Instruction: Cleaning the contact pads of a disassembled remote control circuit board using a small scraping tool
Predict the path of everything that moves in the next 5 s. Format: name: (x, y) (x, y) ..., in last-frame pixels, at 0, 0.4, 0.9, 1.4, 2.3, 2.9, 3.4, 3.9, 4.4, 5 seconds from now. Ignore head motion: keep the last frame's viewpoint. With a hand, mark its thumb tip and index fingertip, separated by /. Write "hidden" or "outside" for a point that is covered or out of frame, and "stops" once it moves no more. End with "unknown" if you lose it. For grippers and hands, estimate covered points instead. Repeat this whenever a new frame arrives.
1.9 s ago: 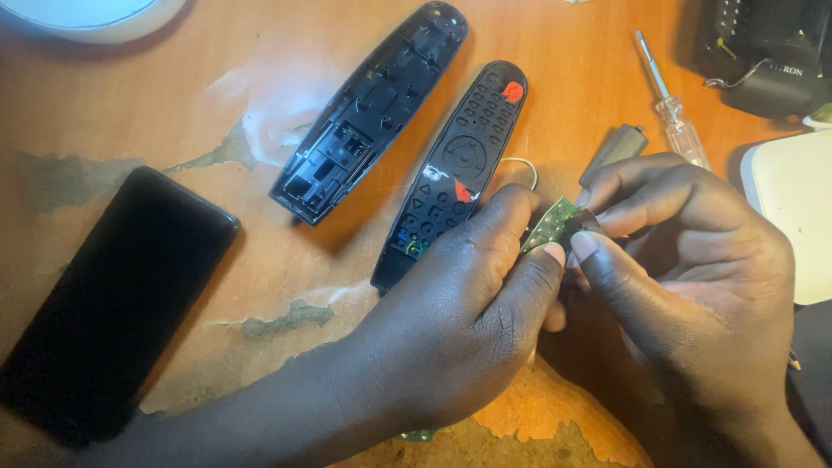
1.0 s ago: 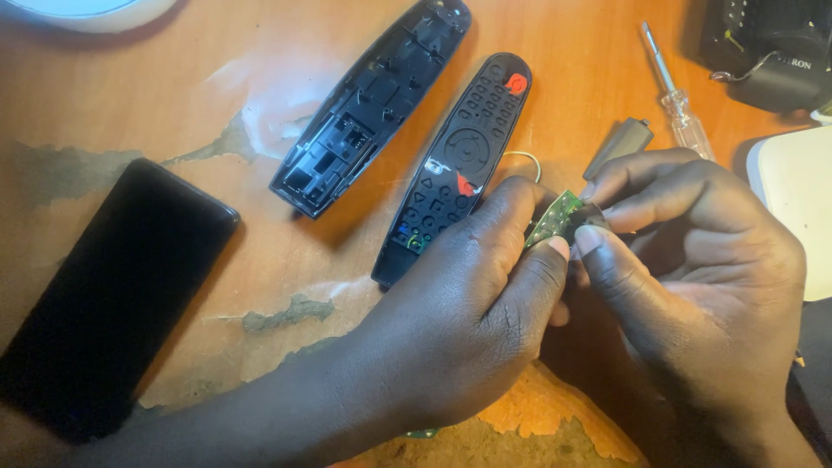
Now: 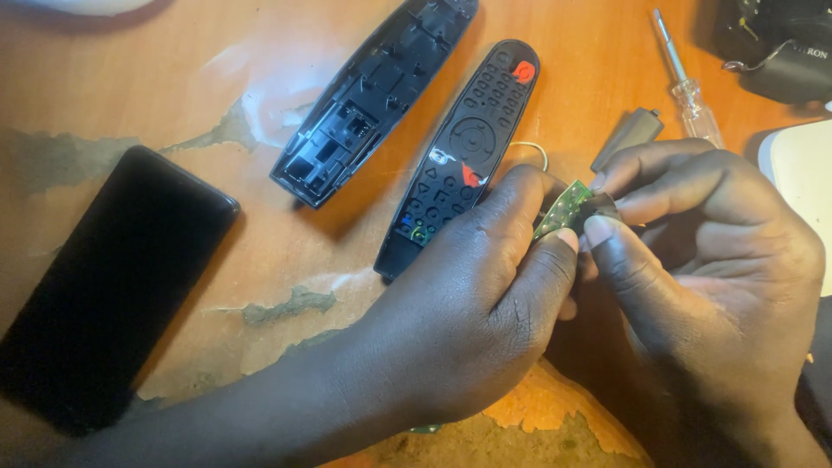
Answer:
green remote circuit board: (562, 209) (562, 210) (561, 209) (565, 210) (582, 239) (580, 238) (562, 228) (555, 227) (549, 226) (547, 229)
small dark scraping blade: (597, 209) (596, 208) (595, 207) (605, 207) (634, 209) (630, 211) (616, 228) (595, 224) (580, 225) (577, 226)
left hand: (576, 228)/(575, 244) (577, 231)/(576, 240) (575, 230)/(571, 243) (576, 232)/(576, 250) (581, 260)/(574, 298) (578, 259)/(571, 299) (569, 251)/(571, 279) (566, 246)/(574, 258) (560, 251)/(560, 243) (561, 256)/(550, 248)
right hand: (592, 220)/(625, 220) (591, 219)/(623, 223) (592, 220)/(626, 221) (606, 223)/(637, 214) (638, 230)/(645, 193) (627, 227)/(635, 209) (612, 245)/(617, 218) (587, 235)/(600, 221) (573, 242)/(590, 225) (567, 245)/(585, 231)

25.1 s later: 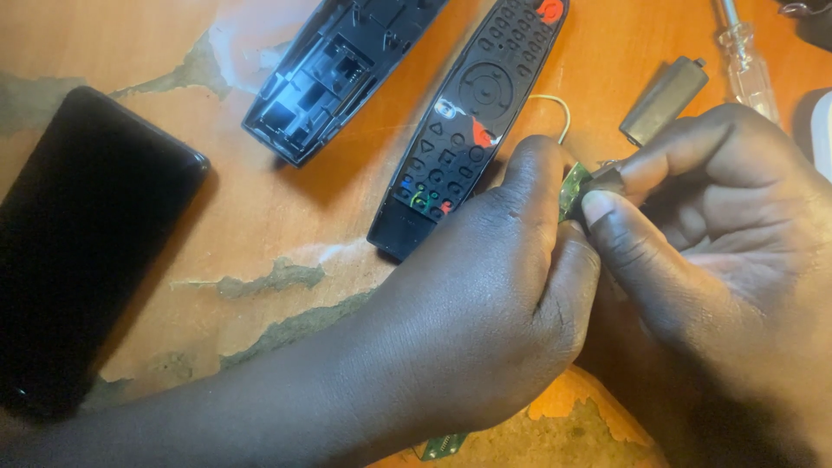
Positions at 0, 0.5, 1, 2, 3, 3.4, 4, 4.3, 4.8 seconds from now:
green remote circuit board: (572, 189) (572, 188) (572, 188) (608, 203) (603, 232) (646, 234) (532, 331) (565, 116) (435, 254)
small dark scraping blade: (605, 183) (603, 185) (605, 185) (677, 176) (705, 186) (716, 190) (819, 140) outside (716, 140)
left hand: (584, 223)/(557, 225) (580, 226)/(555, 228) (579, 224)/(553, 224) (606, 229)/(629, 239) (607, 258)/(585, 269) (644, 254)/(622, 315) (632, 135)/(672, 237) (614, 298)/(585, 225) (713, 170)/(700, 205)
right hand: (590, 201)/(620, 191) (590, 203)/(617, 192) (589, 203)/(620, 192) (664, 197)/(681, 172) (648, 226)/(624, 190) (679, 223)/(658, 222) (797, 179)/(738, 179) outside/(800, 121) (673, 170)/(657, 184)

